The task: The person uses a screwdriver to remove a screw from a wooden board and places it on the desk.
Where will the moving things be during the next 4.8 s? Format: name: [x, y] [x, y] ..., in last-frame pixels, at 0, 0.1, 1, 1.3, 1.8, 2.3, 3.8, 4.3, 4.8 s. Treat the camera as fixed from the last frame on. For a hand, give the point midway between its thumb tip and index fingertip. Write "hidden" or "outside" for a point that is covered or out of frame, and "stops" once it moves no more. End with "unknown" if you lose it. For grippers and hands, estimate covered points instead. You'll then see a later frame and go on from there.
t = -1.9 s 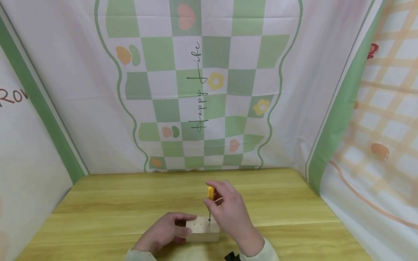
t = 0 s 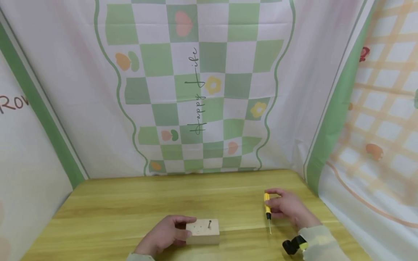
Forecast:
yellow-handled screwdriver: [268, 212] [267, 218] [262, 237] [259, 225] stops
left hand: [203, 227] [203, 228] [204, 228] [204, 227] [204, 227] [204, 227] [216, 219] [220, 223] [222, 223]
right hand: [273, 198] [271, 202] [263, 216] [266, 193] [244, 197] [224, 225] stops

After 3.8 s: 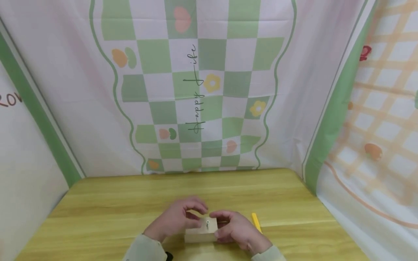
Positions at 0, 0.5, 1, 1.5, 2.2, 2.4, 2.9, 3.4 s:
small wooden block: [201, 230] [201, 232] [202, 233] [202, 232] [201, 230] [201, 230] [201, 225] [201, 218]
left hand: [214, 219] [219, 223] [220, 223] [218, 215] [196, 203] [182, 207] [174, 229] [175, 231]
right hand: [220, 224] [221, 225] [221, 225] [220, 224] [221, 225] [221, 225] [220, 219] [219, 213]

